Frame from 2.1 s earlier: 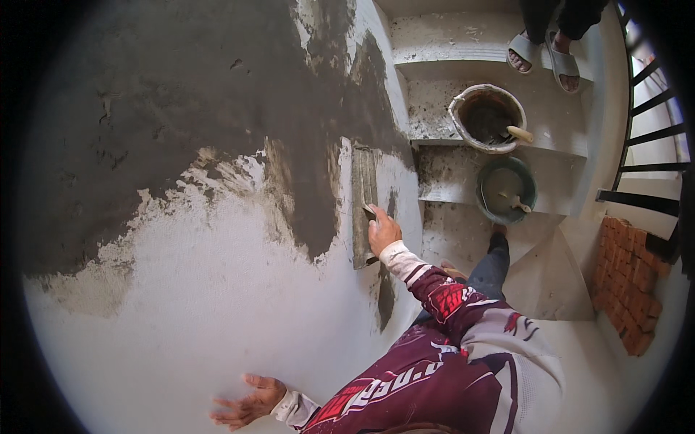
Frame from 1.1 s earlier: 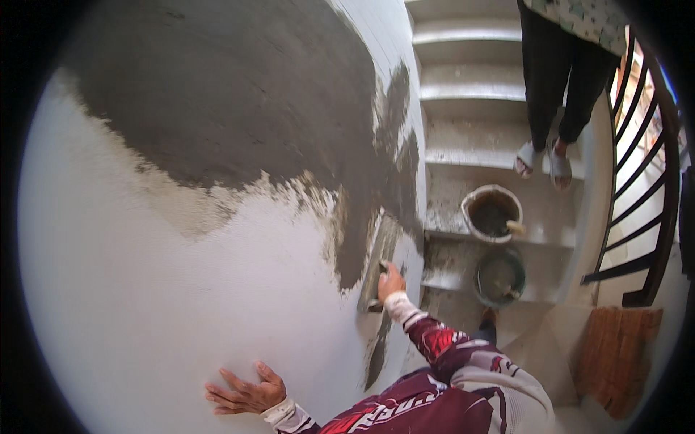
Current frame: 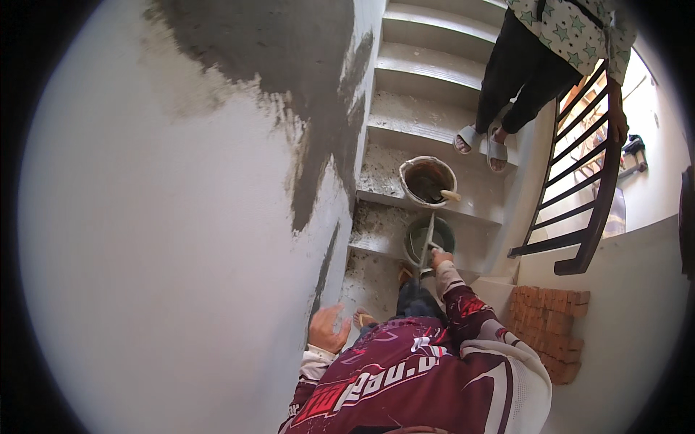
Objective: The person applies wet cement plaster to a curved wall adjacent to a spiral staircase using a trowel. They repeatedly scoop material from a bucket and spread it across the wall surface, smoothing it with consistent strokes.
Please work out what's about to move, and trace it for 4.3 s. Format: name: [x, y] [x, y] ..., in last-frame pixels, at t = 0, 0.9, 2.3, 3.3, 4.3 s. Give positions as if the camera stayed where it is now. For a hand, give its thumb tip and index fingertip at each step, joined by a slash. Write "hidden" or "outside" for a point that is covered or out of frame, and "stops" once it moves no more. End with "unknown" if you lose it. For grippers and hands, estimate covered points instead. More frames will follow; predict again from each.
rectangular steel plastering trowel: [427, 246] [418, 209] [337, 182] [332, 175] [326, 128]
left hand: [342, 323]/[335, 310] [353, 379]/[347, 383] [212, 305]/[188, 307] [217, 299]/[191, 302] [218, 291]/[194, 296]
right hand: [427, 245]/[428, 252] [420, 211]/[420, 209] [347, 192]/[348, 185] [344, 190]/[349, 176] [333, 143]/[334, 130]

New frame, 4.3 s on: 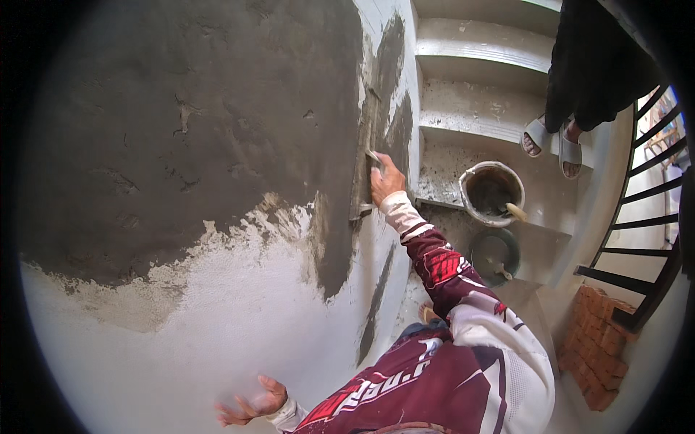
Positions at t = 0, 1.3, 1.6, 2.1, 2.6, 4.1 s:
rectangular steel plastering trowel: [365, 157] [358, 204] [378, 92] [375, 143] [369, 108] [338, 59]
right hand: [376, 175]/[376, 159] [373, 217]/[365, 197] [386, 120]/[388, 107] [387, 160]/[386, 147] [380, 146]/[379, 129] [357, 78]/[352, 60]

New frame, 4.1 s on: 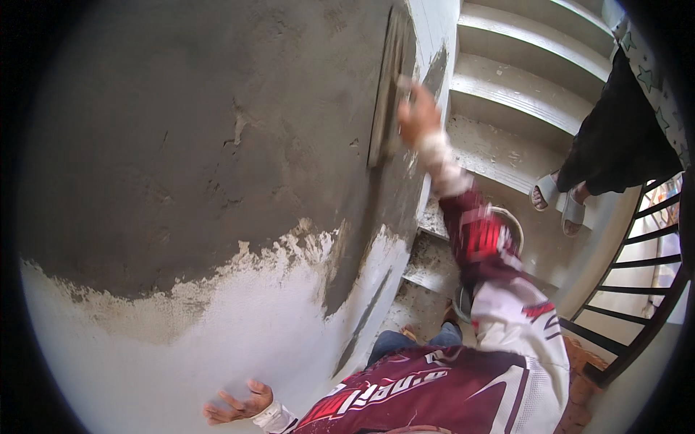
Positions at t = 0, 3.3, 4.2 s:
rectangular steel plastering trowel: [388, 87] [487, 255] [480, 256]
left hand: [246, 382]/[217, 392] [264, 354]/[228, 372] [252, 361]/[235, 387]
right hand: [402, 111]/[401, 91] [508, 257]/[511, 257] [489, 265]/[489, 264]

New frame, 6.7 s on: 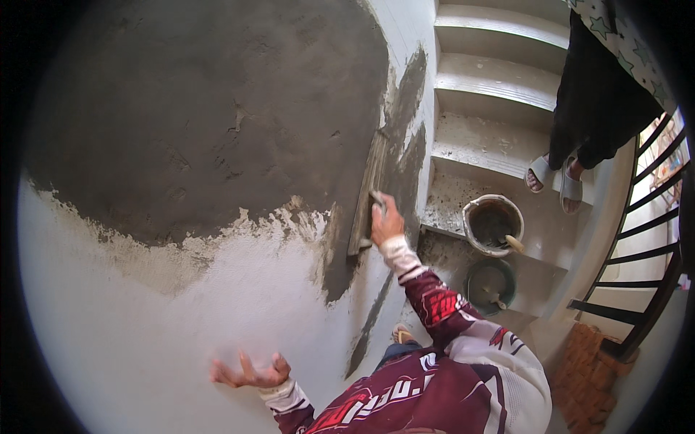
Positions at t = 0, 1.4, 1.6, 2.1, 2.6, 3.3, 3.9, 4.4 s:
rectangular steel plastering trowel: [369, 194] [369, 200] [376, 158] [372, 198] [365, 201] [362, 223] [370, 187] [363, 213]
left hand: [270, 358]/[233, 355] [244, 364]/[209, 376] [247, 360]/[210, 372] [244, 363]/[209, 375] [247, 365]/[214, 377] [241, 365]/[208, 378] [245, 365]/[210, 377] [244, 361]/[211, 370]
right hand: [379, 201]/[383, 190] [380, 211]/[380, 194] [390, 175]/[390, 161] [383, 212]/[382, 195] [380, 212]/[381, 194] [375, 233]/[374, 213] [383, 208]/[383, 190] [376, 230]/[377, 210]

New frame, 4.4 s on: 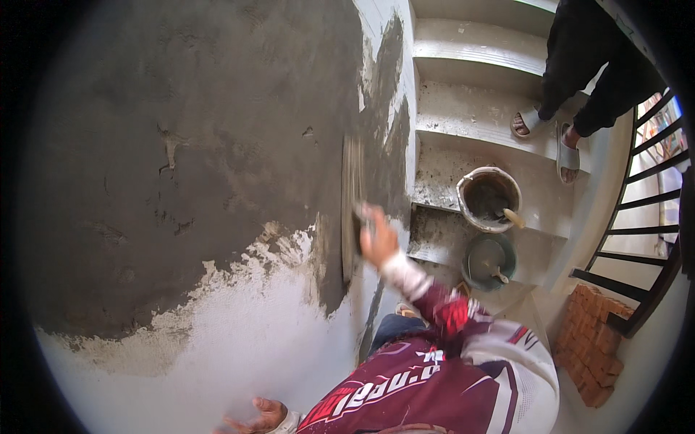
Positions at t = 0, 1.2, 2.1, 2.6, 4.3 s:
rectangular steel plastering trowel: [353, 208] [356, 122] [347, 249] [323, 158] [431, 291]
right hand: [370, 226]/[368, 203] [377, 142]/[380, 123] [364, 263]/[357, 243] [344, 190]/[348, 158] [464, 364]/[466, 365]

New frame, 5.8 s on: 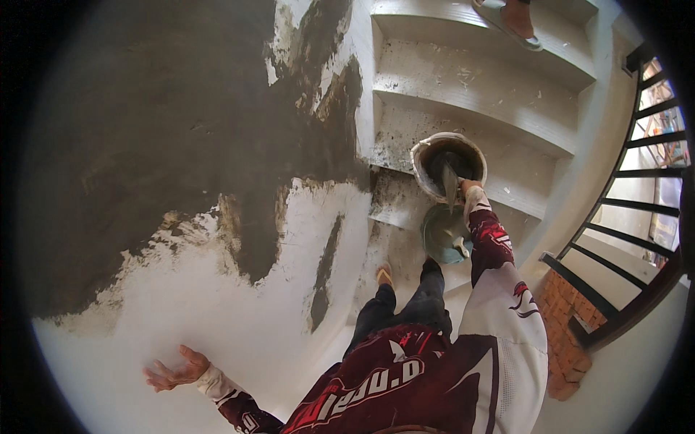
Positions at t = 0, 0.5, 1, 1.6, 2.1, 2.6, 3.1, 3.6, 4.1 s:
rectangular steel plastering trowel: [451, 184] [447, 182] [444, 188] [448, 180] [455, 192] [372, 202] [330, 195] [325, 229] [329, 208]
left hand: [176, 345]/[154, 359] [178, 341]/[153, 353] [180, 346]/[155, 357] [179, 344]/[154, 356] [180, 346]/[155, 359] [184, 352]/[159, 361] [197, 366]/[176, 376] stops
right hand: [462, 194]/[461, 188] [460, 186]/[459, 185] [460, 188]/[459, 187] [462, 179]/[462, 185] [475, 202]/[466, 198] [381, 220]/[385, 208] [339, 212]/[342, 199] [339, 242]/[344, 225] [343, 222]/[347, 206]

